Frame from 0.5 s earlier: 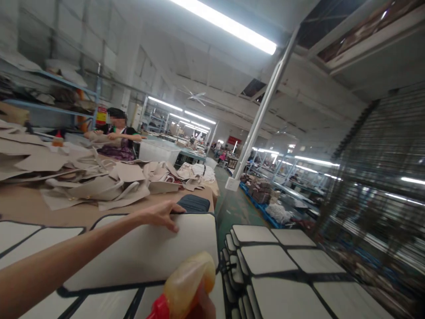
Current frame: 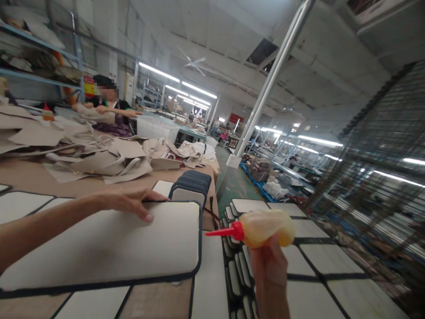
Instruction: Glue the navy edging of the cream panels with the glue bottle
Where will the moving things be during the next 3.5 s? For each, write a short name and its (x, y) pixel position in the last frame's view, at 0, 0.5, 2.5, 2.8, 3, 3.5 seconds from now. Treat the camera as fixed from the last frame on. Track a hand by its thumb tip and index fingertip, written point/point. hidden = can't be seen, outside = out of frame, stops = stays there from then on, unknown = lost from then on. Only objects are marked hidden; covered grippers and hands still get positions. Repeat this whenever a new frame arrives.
glue bottle with red nozzle: (262, 229) (258, 226) (268, 258) (268, 260) (269, 260) (272, 257)
cream panel with navy edging: (116, 244) (107, 266) hidden (100, 259) (98, 255) (98, 249)
left hand: (148, 220)/(168, 202) (142, 237)/(169, 220) unknown
right hand: (276, 229)/(271, 215) (269, 227)/(267, 212) (276, 260)/(275, 229) (281, 263)/(272, 232) (279, 262)/(273, 232) (276, 263)/(287, 240)

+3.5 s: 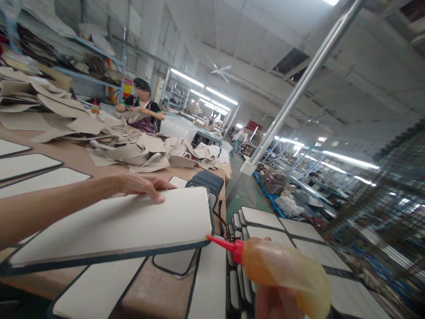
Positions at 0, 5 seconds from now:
glue bottle with red nozzle: (282, 269) (255, 253)
cream panel with navy edging: (126, 224) (153, 239)
left hand: (163, 204)/(183, 200) (189, 192)/(190, 192)
right hand: (286, 275)/(300, 256) (261, 259)/(273, 240)

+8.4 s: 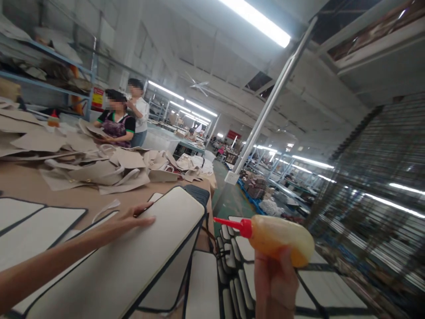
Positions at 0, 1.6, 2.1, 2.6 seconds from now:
glue bottle with red nozzle: (278, 239) (216, 265) (212, 247) (194, 249)
cream panel with navy edging: hidden (130, 276) (139, 271) (137, 264)
right hand: (288, 239)/(288, 226) (216, 281)/(227, 256) (216, 254)/(226, 236) (205, 248)/(218, 233)

